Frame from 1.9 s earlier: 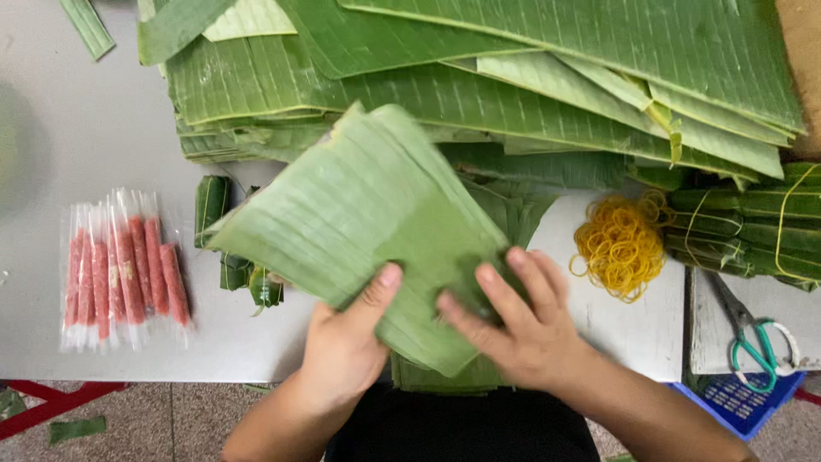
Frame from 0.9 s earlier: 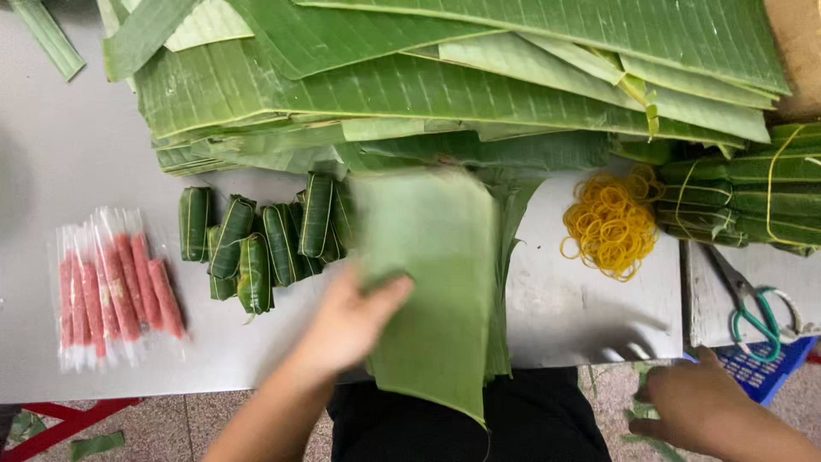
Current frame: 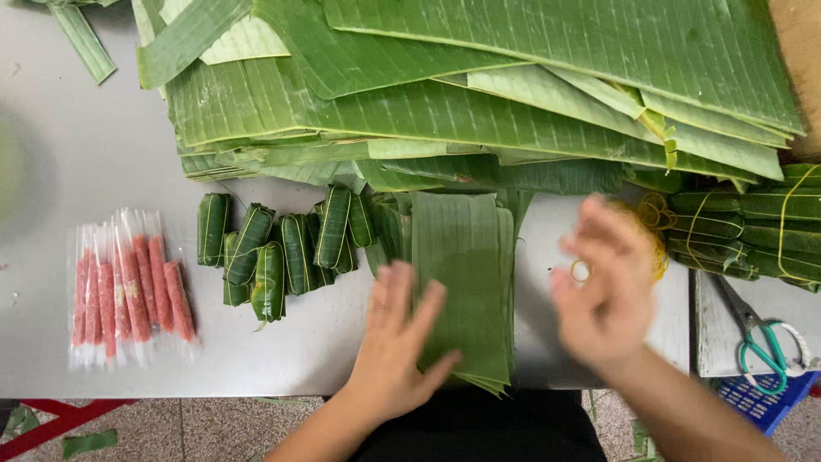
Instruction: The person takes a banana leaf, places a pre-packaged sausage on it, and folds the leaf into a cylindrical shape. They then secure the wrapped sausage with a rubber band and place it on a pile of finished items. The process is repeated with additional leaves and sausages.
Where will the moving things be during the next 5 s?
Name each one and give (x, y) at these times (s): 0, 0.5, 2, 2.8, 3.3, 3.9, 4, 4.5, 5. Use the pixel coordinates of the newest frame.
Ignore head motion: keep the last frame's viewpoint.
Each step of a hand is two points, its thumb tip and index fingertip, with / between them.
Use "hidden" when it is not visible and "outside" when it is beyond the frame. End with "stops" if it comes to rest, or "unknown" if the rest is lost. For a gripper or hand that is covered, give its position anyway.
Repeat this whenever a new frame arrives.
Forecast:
light green banana leaf: (603, 45) (536, 11) (600, 207) (525, 195) (234, 236) (518, 210) (489, 223) (434, 218) (574, 307)
left hand: (450, 360)/(440, 287) (449, 391)/(459, 340) (355, 247)/(356, 218) (412, 269)/(429, 256) (221, 250)/(240, 220) (423, 274)/(443, 258) (413, 272)/(432, 257) (407, 275)/(409, 248) (476, 339)/(486, 292)
right hand: (557, 268)/(564, 238) (570, 61)/(578, 26) (614, 308)/(591, 302) (555, 271)/(526, 253) (677, 336)/(658, 367) (533, 287)/(515, 279) (564, 271)/(535, 293) (484, 340)/(469, 337) (592, 291)/(579, 271)

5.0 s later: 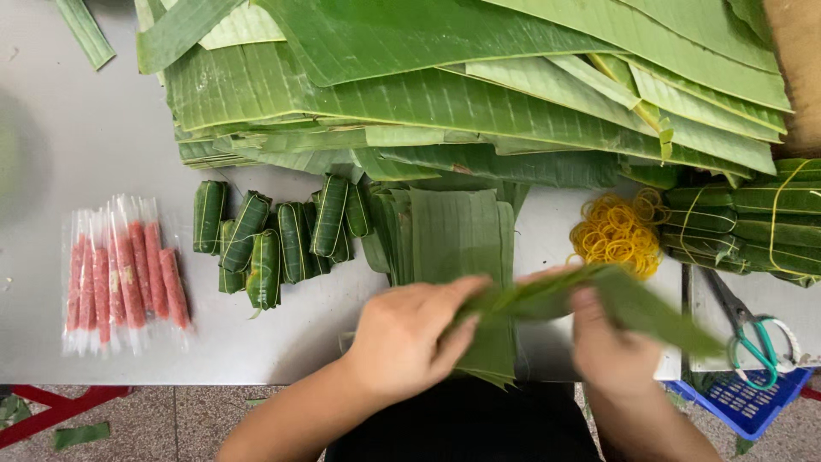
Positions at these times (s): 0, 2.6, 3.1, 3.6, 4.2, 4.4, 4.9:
light green banana leaf: (564, 298) (486, 362) stops
large dark green banana leaf: (410, 36) hidden (599, 108) (564, 165) (549, 187) (545, 181) (698, 138)
left hand: (469, 327)/(479, 281) (473, 398)/(487, 314) (440, 224)/(480, 155) (408, 211)/(454, 210) (440, 287)/(452, 244) (426, 269)/(443, 234) (282, 235)/(291, 223)

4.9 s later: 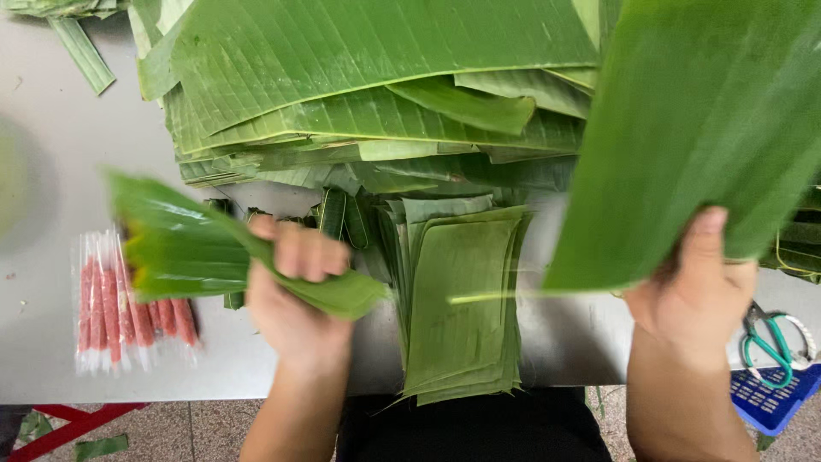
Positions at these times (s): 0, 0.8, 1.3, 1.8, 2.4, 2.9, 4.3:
large dark green banana leaf: (693, 135) (500, 161) (726, 151) (569, 59) (544, 78) stops
dark green banana leaf wrapper: (231, 250) (333, 221) (147, 313) (121, 368) (466, 334) (473, 355) (455, 308)
plastic-wrapped pink sausage: (185, 321) (185, 321) (185, 321) (185, 321) (185, 321) (185, 321) (431, 324)
left hand: (275, 247)/(284, 235) (390, 250)/(407, 221) (55, 289)/(50, 266) (240, 328)/(260, 280) (454, 306)/(476, 304) (466, 367)/(455, 360) (394, 338)/(401, 325)
right hand: (696, 219)/(688, 182) (534, 238)/(514, 233) (665, 168)/(647, 202) (543, 117)/(503, 127) (475, 411)/(455, 367) (489, 346)/(485, 322) (466, 327)/(448, 285)

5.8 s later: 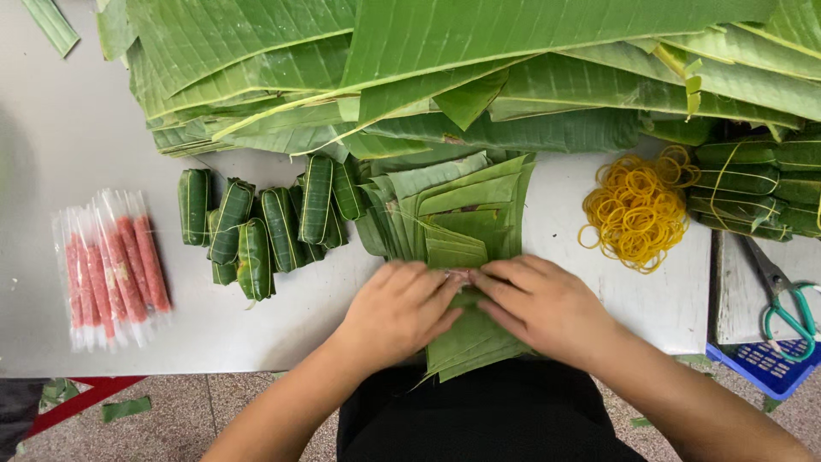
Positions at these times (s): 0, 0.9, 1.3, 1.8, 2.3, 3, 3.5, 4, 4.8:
dark green banana leaf wrapper: (458, 276) (457, 236) (463, 285) (462, 282) (464, 267) (454, 224) (463, 259) (440, 279) (468, 293)
left hand: (456, 310)/(454, 280) (459, 354)/(455, 329) (454, 357)/(458, 330) (448, 262)/(446, 248) (455, 280)/(449, 261) (445, 243)/(442, 207) (464, 283)/(458, 233) (457, 291)/(443, 247) (478, 345)/(464, 247)
right hand: (486, 306)/(478, 274) (482, 258)/(468, 226) (486, 318)/(474, 282) (480, 308)/(475, 276) (473, 282)/(472, 254) (481, 253)/(462, 222) (487, 268)/(485, 211) (470, 316)/(460, 280) (475, 355)/(468, 273)

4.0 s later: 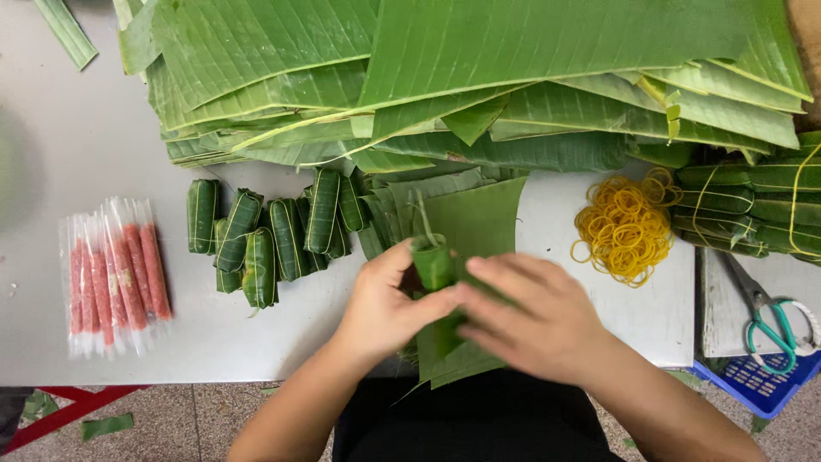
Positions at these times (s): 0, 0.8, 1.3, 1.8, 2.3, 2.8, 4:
dark green banana leaf wrapper: (443, 285) (471, 299) (487, 317) (502, 333) (514, 355) (495, 328) (370, 234)
left hand: (459, 296)/(445, 254) (480, 348)/(466, 255) (453, 336)/(510, 290) (492, 368)/(497, 275) (499, 393)/(519, 302) (497, 378)/(491, 267) (354, 266)/(392, 200)
right hand: (471, 321)/(463, 286) (478, 358)/(471, 279) (475, 350)/(470, 328) (513, 296)/(499, 272) (527, 316)/(513, 311) (574, 264)/(576, 256) (502, 389)/(497, 370)

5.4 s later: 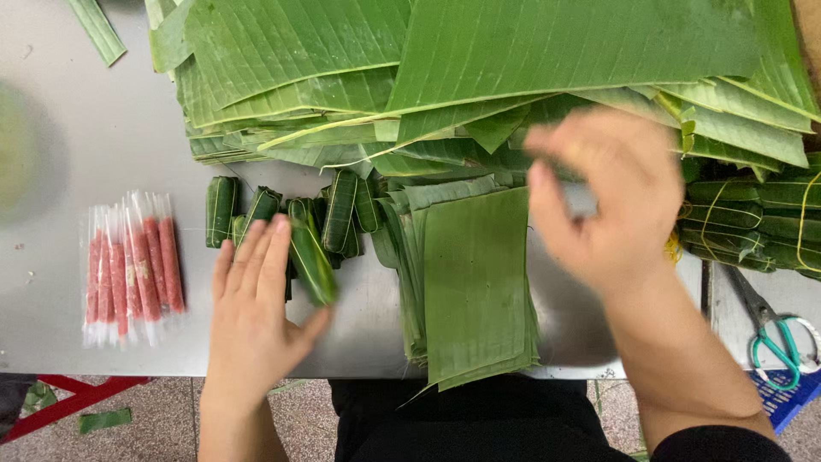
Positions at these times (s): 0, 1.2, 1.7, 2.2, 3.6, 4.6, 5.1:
large dark green banana leaf: (564, 46) (505, 194) (495, 248) (370, 205) (258, 220) (472, 343) (456, 355)
dark green banana leaf wrapper: (310, 261) (285, 238) stops
left hand: (326, 299)/(282, 218) (413, 256)/(440, 240) (450, 294)/(458, 259) (378, 215)/(402, 204) (258, 203)/(296, 181) (431, 302)/(468, 291) (475, 359)/(465, 351)
right hand: (537, 163)/(535, 139) (514, 335)/(507, 337) (513, 311)/(491, 252) (633, 412)/(612, 424) (545, 381)/(542, 404) (460, 381)/(431, 358) (474, 344)/(489, 319)

